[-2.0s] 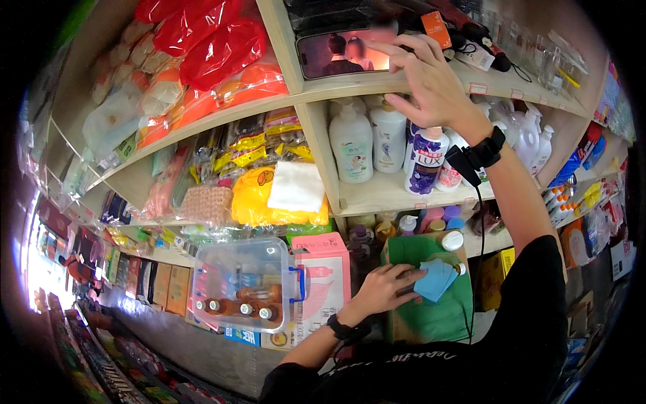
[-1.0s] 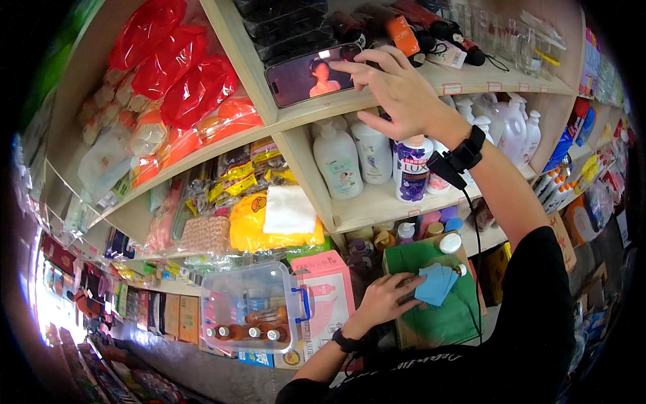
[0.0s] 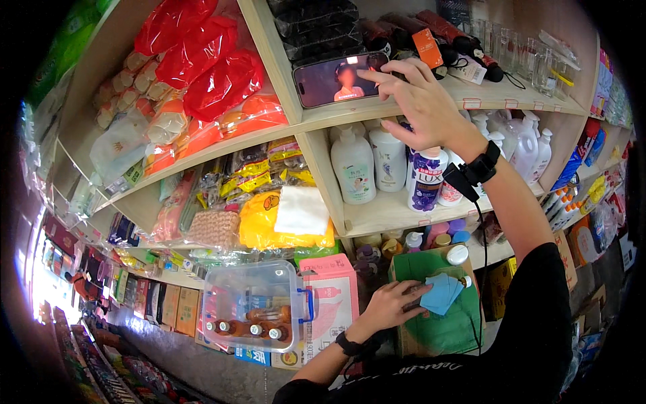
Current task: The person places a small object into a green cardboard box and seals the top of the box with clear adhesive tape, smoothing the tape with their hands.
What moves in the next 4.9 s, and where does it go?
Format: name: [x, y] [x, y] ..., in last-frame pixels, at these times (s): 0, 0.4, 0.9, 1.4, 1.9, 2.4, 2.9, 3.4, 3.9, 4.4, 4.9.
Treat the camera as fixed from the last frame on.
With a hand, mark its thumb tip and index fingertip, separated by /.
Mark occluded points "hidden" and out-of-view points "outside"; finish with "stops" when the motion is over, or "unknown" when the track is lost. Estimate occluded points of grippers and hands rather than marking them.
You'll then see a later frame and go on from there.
right hand: [387, 117]/[386, 94] [388, 118]/[386, 96] [387, 115]/[384, 91] [387, 116]/[386, 93] [387, 115]/[389, 91] [387, 117]/[386, 89] [387, 115]/[385, 91] [379, 202]/[367, 184] outside outside outside

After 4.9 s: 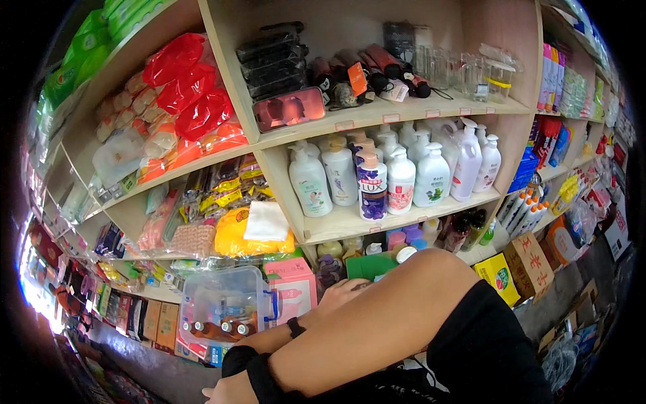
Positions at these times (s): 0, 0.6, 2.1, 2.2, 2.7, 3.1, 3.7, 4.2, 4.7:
amber drink bottle with white cap: hidden [379, 289] [385, 292] [386, 293] [390, 296] [398, 312] [402, 322] [401, 321] [398, 315]
light blue cloth: [392, 289] [392, 289] [392, 289] [392, 289] [387, 289] [395, 295] [407, 303] [417, 309] hidden
left hand: [365, 303]/[376, 282] [372, 305]/[382, 284] [380, 304]/[386, 283] [380, 305]/[386, 284] [378, 309]/[381, 279] [390, 328]/[381, 301] [399, 334]/[398, 307] [396, 333]/[396, 306] [391, 315]/[385, 303]
right hand: outside outside [338, 129]/[334, 119] [346, 167]/[341, 158] [380, 296]/[388, 278] [394, 301]/[395, 298] [423, 295]/[423, 298] [416, 305]/[413, 301] [406, 297]/[406, 296]

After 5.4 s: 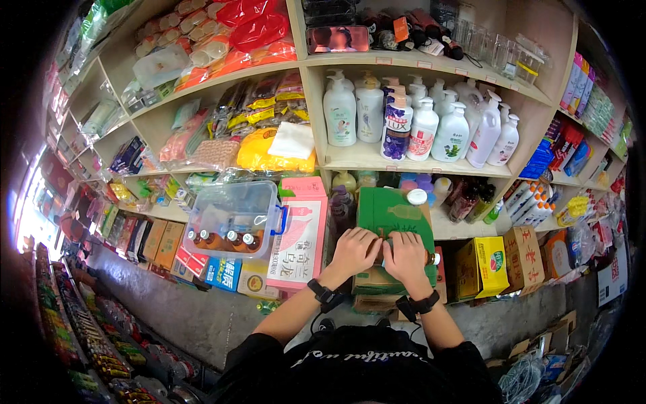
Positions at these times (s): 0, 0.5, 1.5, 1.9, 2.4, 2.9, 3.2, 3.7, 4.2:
light blue cloth: hidden hidden [393, 254] [400, 267] [402, 274] [402, 274] [402, 274] [398, 274] [415, 250]
left hand: [378, 239]/[374, 238] [381, 250]/[383, 228] [371, 246]/[367, 216] [366, 241]/[366, 222] [326, 221]/[338, 239] [307, 209]/[301, 244] [308, 215]/[304, 254] [377, 247]/[377, 237] [393, 238]/[386, 237]
right hand: [386, 241]/[391, 235] [388, 231]/[396, 230] [384, 267]/[397, 227] [398, 269]/[411, 233] [458, 252]/[448, 253] [492, 257]/[481, 264] [494, 263]/[480, 270] [395, 286]/[398, 275] [420, 238]/[421, 225]

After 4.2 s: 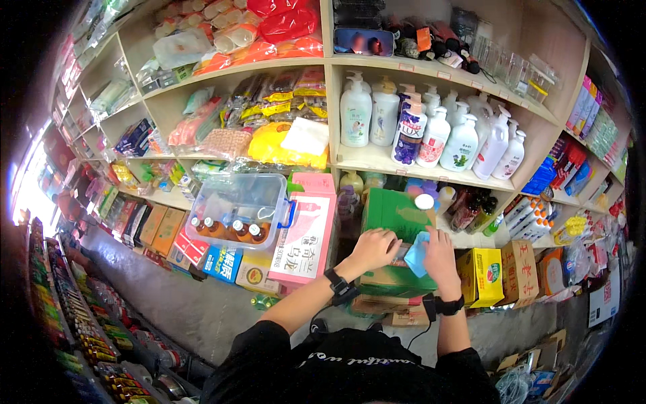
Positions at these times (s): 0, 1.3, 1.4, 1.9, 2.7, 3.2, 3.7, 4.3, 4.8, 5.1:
amber drink bottle with white cap: [406, 254] [414, 253] [415, 252] [412, 254] [405, 256] [404, 256] [401, 257] [389, 254] [388, 245] [399, 257]
left hand: [398, 241]/[391, 239] [403, 239]/[397, 241] [403, 239]/[396, 241] [399, 245]/[395, 245] [394, 242]/[391, 242] [393, 242]/[390, 242] [390, 243]/[387, 244] [377, 231]/[376, 231] [373, 224]/[373, 224] [387, 241]/[385, 240]
right hand: [425, 243]/[426, 229] [429, 239]/[426, 239] [432, 237]/[429, 238] [426, 243]/[423, 244] [420, 242]/[416, 244] [421, 242]/[417, 243] [418, 243]/[414, 244] [402, 237]/[404, 242] [399, 230]/[402, 236] [415, 242]/[414, 245]

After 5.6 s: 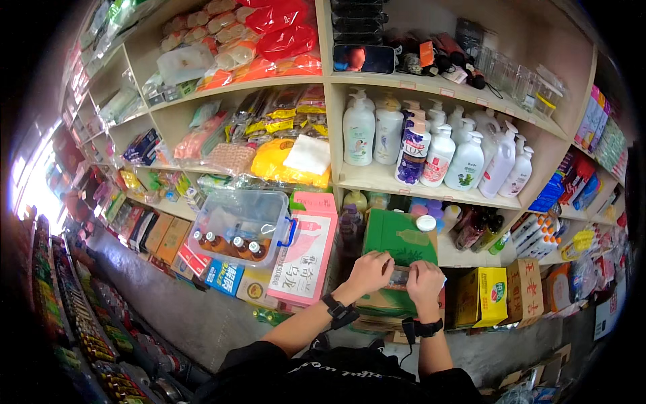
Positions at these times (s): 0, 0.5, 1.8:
light blue cloth: [428, 274] [429, 278] [413, 276]
right hand: [413, 264]/[413, 266] [397, 261]/[399, 267] [336, 318]/[323, 297]

